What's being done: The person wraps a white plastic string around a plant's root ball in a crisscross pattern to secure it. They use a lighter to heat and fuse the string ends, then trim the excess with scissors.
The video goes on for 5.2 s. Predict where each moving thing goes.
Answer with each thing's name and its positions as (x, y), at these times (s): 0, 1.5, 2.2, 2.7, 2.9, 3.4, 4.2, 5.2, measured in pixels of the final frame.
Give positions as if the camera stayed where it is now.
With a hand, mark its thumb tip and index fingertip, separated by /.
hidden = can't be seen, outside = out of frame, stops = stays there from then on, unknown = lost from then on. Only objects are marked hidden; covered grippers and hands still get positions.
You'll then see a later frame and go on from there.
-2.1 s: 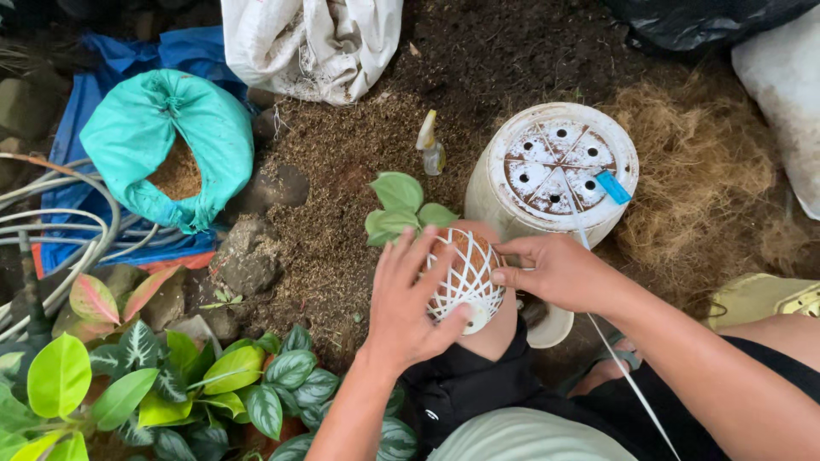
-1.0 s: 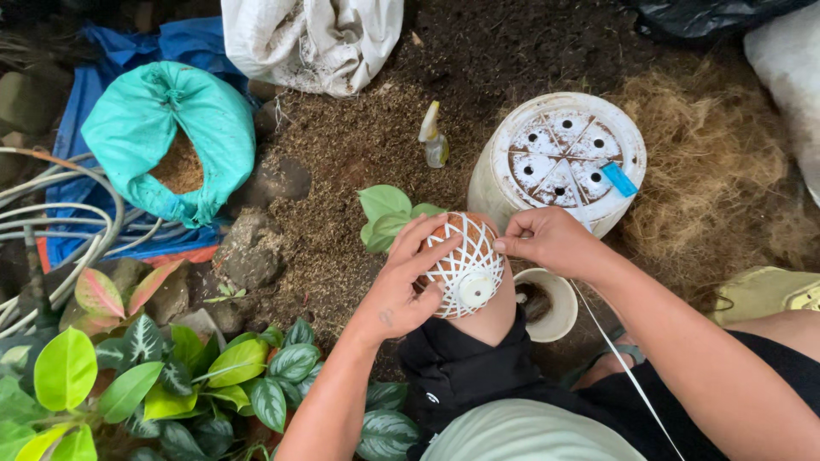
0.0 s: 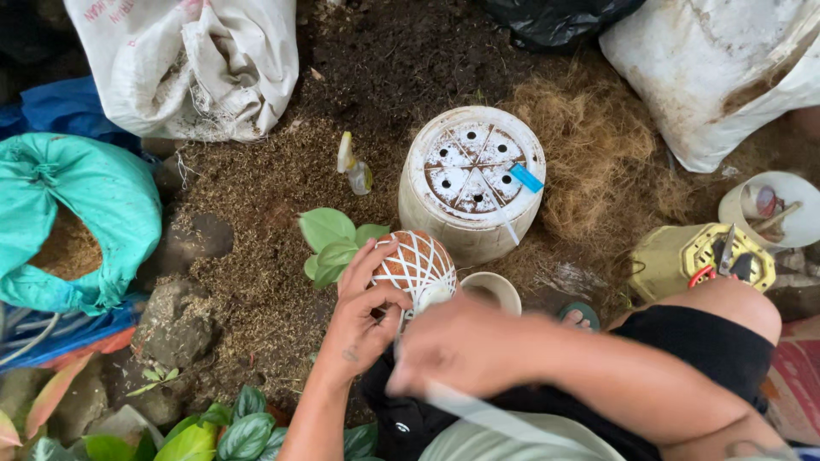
leafy plant with string-wrapped root ball: (414, 271) (436, 273) (435, 273) stops
white plastic string: (474, 410) (531, 382) (531, 382) (530, 383) (530, 383) (529, 384) (528, 384) (541, 395)
blue lighter: (527, 178) (520, 269) (521, 270) (522, 269) (522, 269) (522, 268) (522, 269) (567, 217)
left hand: (396, 313)/(405, 306) (417, 296)/(425, 290) (413, 298)/(423, 292) (410, 298)/(422, 292) (412, 297)/(422, 292) (412, 297)/(422, 292) (410, 299)/(421, 293) (405, 302)/(416, 296)
right hand: (423, 379)/(420, 380) (524, 247)/(512, 262) (524, 246)/(512, 261) (525, 246)/(512, 261) (525, 246)/(511, 261) (523, 246)/(511, 262) (523, 246)/(511, 262) (568, 213)/(568, 210)

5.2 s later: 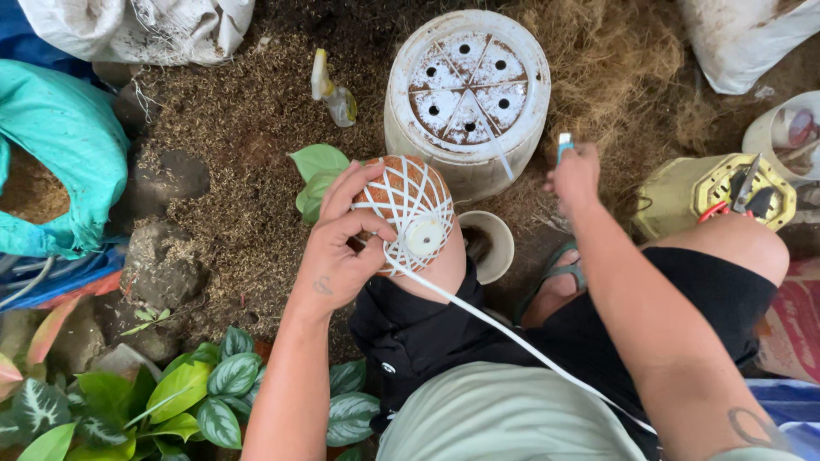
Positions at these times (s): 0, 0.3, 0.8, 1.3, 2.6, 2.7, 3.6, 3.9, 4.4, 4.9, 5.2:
white plastic string: (519, 339) (514, 336) (500, 321) (504, 316) (503, 319) (505, 320) (508, 321) (519, 319) (559, 270) (571, 288) (573, 292)
blue lighter: (564, 151) (508, 104) (510, 114) stops
translucent glue stick: (495, 142) (495, 142) (503, 150) (539, 158) (494, 230) (499, 229) (502, 191) (496, 148) (480, 136) stops
left hand: (376, 245)/(387, 238) (374, 245)/(384, 237) (377, 247)/(386, 238) (385, 247)/(391, 236) (381, 247)/(388, 238) (381, 247)/(388, 238) (379, 250)/(386, 239) (375, 247)/(384, 233) (381, 249)/(384, 207) (402, 252)/(402, 212) (423, 268)/(406, 223)
right hand: (567, 149)/(567, 146) (520, 108)/(521, 98) (501, 162)/(522, 160) (474, 205)/(475, 197) (451, 220)/(437, 212) (460, 216)/(442, 208) (482, 182)/(474, 169) (490, 163)/(508, 159) (447, 160)/(454, 177) (447, 229)/(467, 225) (458, 224)/(479, 223)

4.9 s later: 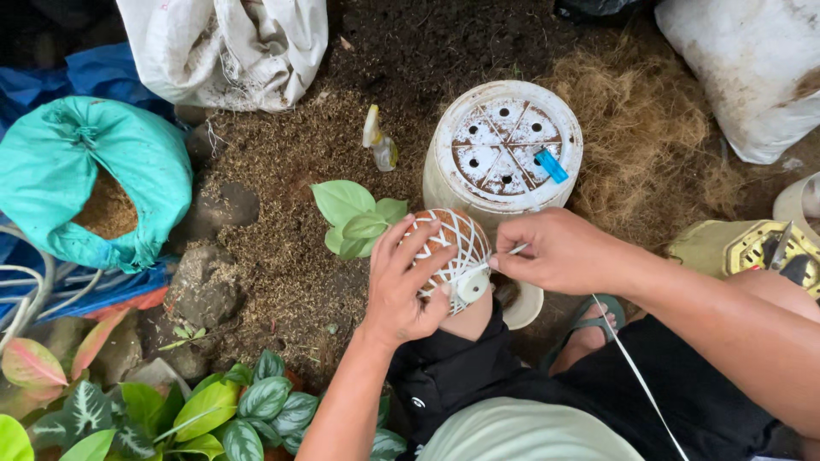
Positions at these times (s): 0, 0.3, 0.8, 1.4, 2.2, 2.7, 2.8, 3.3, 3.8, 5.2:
leafy plant with string-wrapped root ball: (445, 259) (451, 259) (449, 258) (448, 266) (423, 266) (396, 287) (394, 291) (398, 297) (393, 301) (408, 288)
white plastic string: (614, 334) (614, 338) (618, 327) (603, 330) (559, 318) (551, 298) (547, 307) stops
left hand: (449, 285)/(453, 247) (467, 302)/(455, 258) (465, 305)/(452, 264) (461, 317)/(442, 275) (477, 316)/(395, 239) (438, 321)/(375, 271) (437, 323)/(373, 273) (435, 334)/(369, 284) (430, 343)/(354, 290) (423, 299)/(374, 237)
right hand: (493, 266)/(511, 264) (502, 262)/(521, 263) (502, 249)/(517, 251) (481, 238)/(486, 239) (440, 268)/(461, 267) (453, 257)/(463, 259) (455, 271)/(467, 272) (453, 265)/(464, 267) (439, 262)/(443, 263) (427, 262)/(434, 261)

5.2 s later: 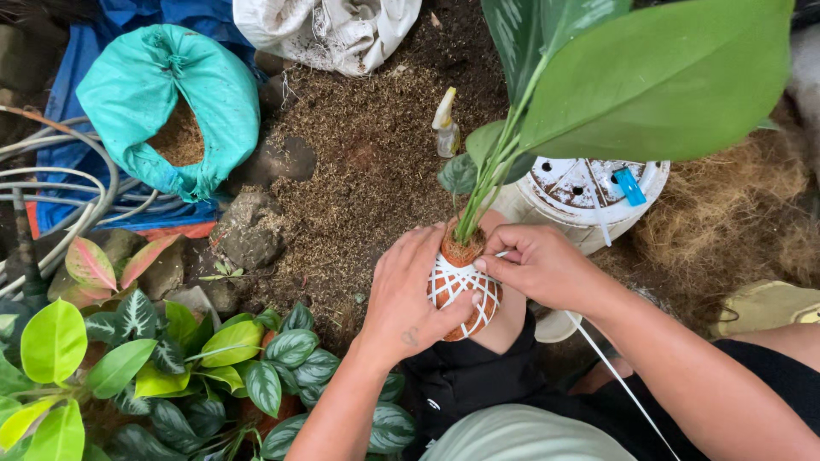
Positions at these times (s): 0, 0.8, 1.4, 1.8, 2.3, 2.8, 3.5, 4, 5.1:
leafy plant with string-wrapped root ball: (459, 286) (474, 274) (493, 274) (493, 268) (503, 271) (506, 273) stops
white plastic string: (593, 346) (650, 423) (575, 388) (596, 372) (606, 389) stops
blue lighter: (629, 187) (629, 187) (624, 195) (639, 190) (605, 287) (596, 279) stops
left hand: (471, 300)/(437, 229) (467, 264)/(472, 246) (479, 268)/(489, 262) (486, 255)/(493, 251) (498, 253)/(504, 248) (493, 258)/(502, 255) (492, 262)/(503, 258) stops
right hand: (481, 264)/(487, 266) (490, 287)/(491, 290) (634, 194)/(642, 183) (629, 202)/(647, 185) (625, 255)/(600, 274) (605, 257)/(588, 268) stops

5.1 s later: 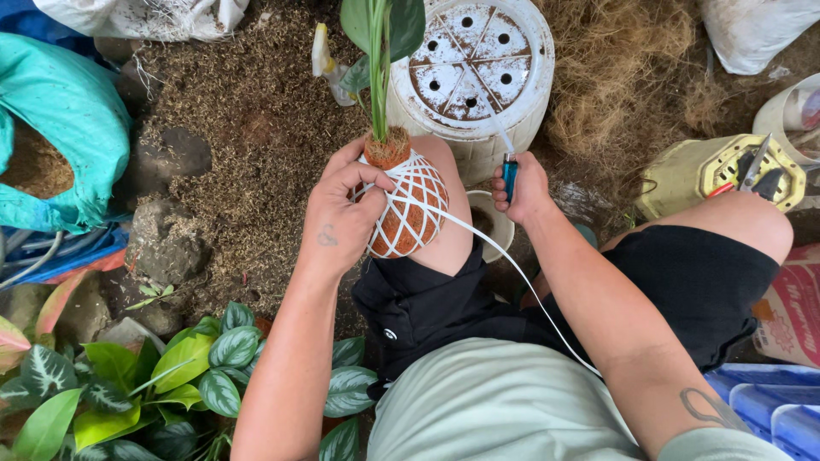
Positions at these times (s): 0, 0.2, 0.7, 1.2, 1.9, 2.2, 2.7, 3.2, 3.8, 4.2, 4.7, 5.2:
leafy plant with string-wrapped root ball: (400, 202) (399, 203) (398, 204) (399, 204) (387, 207) (384, 205) stops
white plastic string: (520, 274) (520, 274) (520, 275) (520, 276) (524, 277) (516, 269) (510, 265) stops
blue lighter: (509, 177) (509, 176) (508, 175) (509, 178) (494, 70) (488, 81) stops
translucent glue stick: (496, 119) (496, 119) (496, 119) (496, 119) (496, 119) (492, 111) (522, 76) (459, 130) (434, 137) (428, 147) (493, 95) (482, 123)
left hand: (381, 193)/(391, 185) (380, 192)/(390, 186) (378, 194)/(388, 187) (378, 195)/(388, 186) (370, 207)/(377, 198) stops
right hand: (515, 155)/(501, 173) (515, 154)/(502, 172) (515, 155)/(502, 173) (522, 154)/(506, 174) (514, 83)/(523, 76) (494, 128)/(520, 121) (506, 113)/(506, 111) (430, 164)/(431, 158) (415, 170)/(418, 168) (412, 169)/(416, 160) (488, 127)/(500, 124) (481, 137)/(506, 132)

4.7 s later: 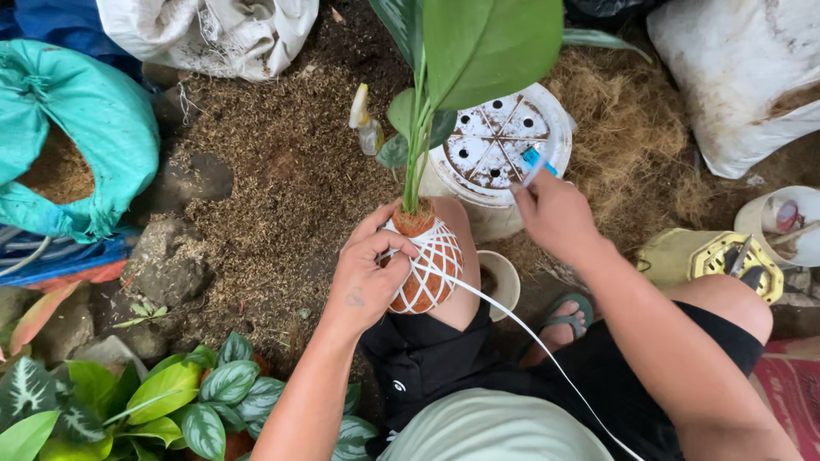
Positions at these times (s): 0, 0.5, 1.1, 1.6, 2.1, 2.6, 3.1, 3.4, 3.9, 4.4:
leafy plant with string-wrapped root ball: (418, 261) (417, 261) (424, 266) (427, 268) (426, 270) (425, 271) (429, 272) (444, 253) (439, 244) (434, 245)
white plastic string: (536, 338) (537, 332) (565, 328) (562, 327) (562, 332) (556, 329) (547, 339) (558, 339) (554, 334) (562, 332)
translucent glue stick: (533, 173) (510, 192) (503, 190) stops
left hand: (405, 258)/(413, 253) (407, 260)/(413, 250) (411, 260)/(404, 236) (437, 274)/(397, 220) (435, 275)/(396, 221) (430, 278)/(391, 228) (404, 280)/(387, 216) (397, 240)/(394, 190) (365, 232)/(354, 203) (357, 251)/(348, 240)
right hand: (515, 195)/(524, 193) (500, 201)/(522, 199) (454, 246)/(454, 248) (449, 243)/(460, 241) (446, 240)/(450, 239) (439, 244)/(444, 222) (449, 252)/(431, 214) (465, 227)/(458, 192) (468, 223)/(456, 193) (458, 224)/(448, 193)

